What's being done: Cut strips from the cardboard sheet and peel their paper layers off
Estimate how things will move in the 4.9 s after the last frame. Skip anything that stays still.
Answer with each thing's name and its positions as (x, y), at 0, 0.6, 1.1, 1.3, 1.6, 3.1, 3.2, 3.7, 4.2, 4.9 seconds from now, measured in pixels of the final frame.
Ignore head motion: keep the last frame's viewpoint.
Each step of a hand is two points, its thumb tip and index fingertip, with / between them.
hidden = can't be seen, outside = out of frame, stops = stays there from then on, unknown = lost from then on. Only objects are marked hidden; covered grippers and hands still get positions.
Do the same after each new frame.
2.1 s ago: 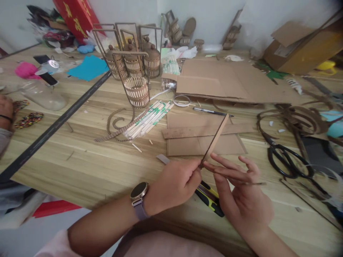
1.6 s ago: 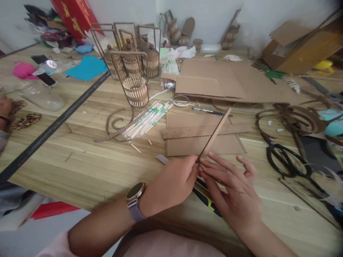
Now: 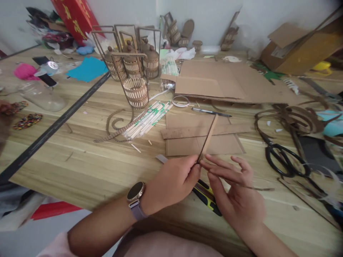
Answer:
left hand: (199, 165)/(197, 175) (195, 167)/(195, 178) (198, 166)/(198, 176) (197, 166)/(195, 179) (201, 165)/(197, 177) (201, 168)/(198, 179) (200, 167)/(199, 179) (201, 172)/(210, 178) (197, 176)/(204, 182) (198, 165)/(199, 175)

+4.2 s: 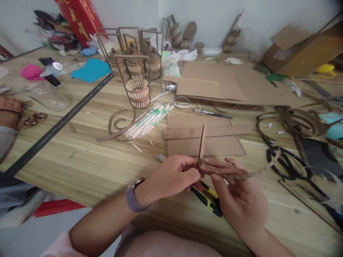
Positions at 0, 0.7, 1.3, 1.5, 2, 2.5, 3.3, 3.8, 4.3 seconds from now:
left hand: (197, 176)/(204, 182) (198, 165)/(199, 175) (197, 166)/(199, 173) (200, 166)/(198, 175) (197, 166)/(196, 174) (195, 166)/(196, 175) (196, 165)/(194, 171) (195, 162)/(196, 165) (194, 163)/(193, 167)

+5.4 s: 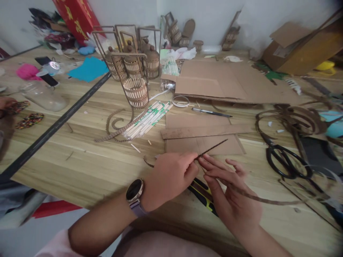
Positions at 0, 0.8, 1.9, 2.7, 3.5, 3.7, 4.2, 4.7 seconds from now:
left hand: (189, 163)/(193, 167) (191, 161)/(192, 161) (189, 160)/(190, 160) (191, 161)/(192, 164) (192, 159)/(195, 161) (191, 161)/(192, 165) (192, 160)/(192, 163) (195, 160)/(199, 154)
right hand: (206, 174)/(204, 175) (204, 172)/(201, 174) (204, 173)/(201, 176) (202, 173)/(201, 176) (205, 174)/(202, 177) (206, 175)/(196, 168) (207, 173)/(200, 172) (205, 174)/(208, 171)

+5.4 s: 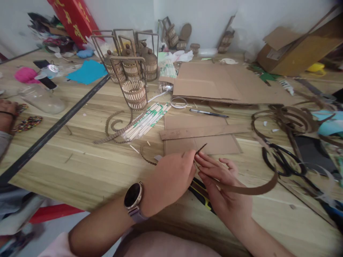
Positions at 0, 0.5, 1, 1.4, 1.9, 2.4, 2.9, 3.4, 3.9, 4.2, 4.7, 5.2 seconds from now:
narrow cardboard strip with peeling paper layer: (196, 155) (196, 154) (195, 156) (195, 156) (198, 158) (200, 157) (176, 133) (176, 134) (172, 131) (172, 132) (173, 133) (181, 138)
yellow and black utility knife: (201, 195) (201, 195) (201, 195) (201, 195) (201, 195) (201, 195) (186, 179) (211, 169) (218, 186) (220, 189) (217, 191) (206, 169)
left hand: (191, 160)/(193, 162) (191, 159)/(194, 160) (189, 161)/(191, 162) (188, 160)/(193, 158) (191, 162)/(192, 167) (195, 163)/(186, 172) (173, 131)/(170, 152) (176, 134)/(172, 150) (171, 134)/(172, 143) (170, 134)/(171, 142) (171, 135)/(173, 142) (179, 143)/(178, 154)
right hand: (200, 172)/(196, 173) (201, 170)/(200, 170) (202, 171)/(200, 173) (203, 172)/(201, 173) (213, 167)/(210, 168) (218, 159)/(214, 160) (186, 183)/(180, 170) (202, 169)/(197, 163) (208, 162)/(200, 152) (212, 170)/(200, 154) (214, 185)/(201, 160) (201, 167)/(195, 148)

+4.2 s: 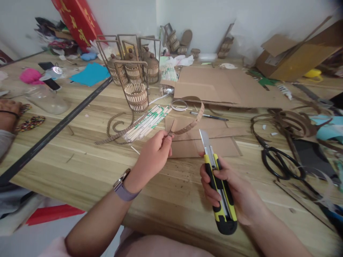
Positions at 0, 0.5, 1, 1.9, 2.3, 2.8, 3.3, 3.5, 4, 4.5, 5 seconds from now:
narrow cardboard strip with peeling paper layer: (173, 133) (174, 135) (181, 140) (187, 148) (188, 149) (189, 151) (189, 151) (190, 151) (192, 151) (194, 151) (196, 153)
yellow and black utility knife: (219, 190) (217, 193) (206, 171) (208, 173) (211, 174) (209, 175) (210, 176) (212, 176) (209, 174) (210, 175) (212, 177)
left hand: (171, 136)/(172, 144) (172, 137)/(173, 144) (179, 144)/(178, 155) (184, 153)/(182, 167) (185, 153)/(183, 168) (185, 155)/(180, 173) (186, 155)/(180, 173) (186, 154)/(184, 169) (188, 155)/(185, 170) (191, 157)/(186, 173) (193, 158)/(191, 174)
right hand: (212, 172)/(200, 156) (213, 186)/(201, 162) (201, 169)/(195, 150) (200, 172)/(193, 155) (203, 174)/(197, 158) (202, 175)/(196, 159) (203, 175)/(195, 161) (204, 175)/(191, 156) (205, 172)/(191, 153) (202, 174)/(191, 150) (205, 175)/(197, 147)

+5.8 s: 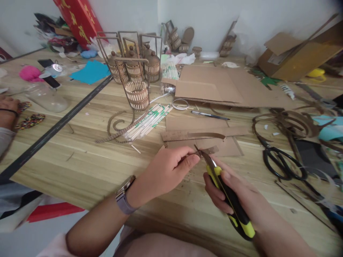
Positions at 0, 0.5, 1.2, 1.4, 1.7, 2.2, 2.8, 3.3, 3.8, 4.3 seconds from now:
narrow cardboard strip with peeling paper layer: (198, 152) (193, 152) (205, 169) (206, 170) (207, 171) (204, 168) (205, 170) (207, 172) (205, 168) (205, 167)
yellow and black utility knife: (228, 196) (197, 187) (210, 192) stops
left hand: (198, 155)/(190, 169) (188, 154)/(186, 164) (201, 172)/(199, 181) (203, 173)/(201, 182) (202, 176)/(200, 185) (208, 172)/(199, 178) (206, 172)/(199, 180) (208, 175)/(198, 183) (202, 170)/(199, 176) (205, 169)/(202, 173)
right hand: (218, 171)/(197, 153) (194, 177)/(191, 163) (207, 171)/(205, 174) (207, 172)/(205, 173) (211, 171)/(210, 173) (212, 176)/(209, 176) (211, 178)/(208, 178) (218, 175)/(213, 176) (213, 177)/(210, 175) (216, 179)/(214, 178)

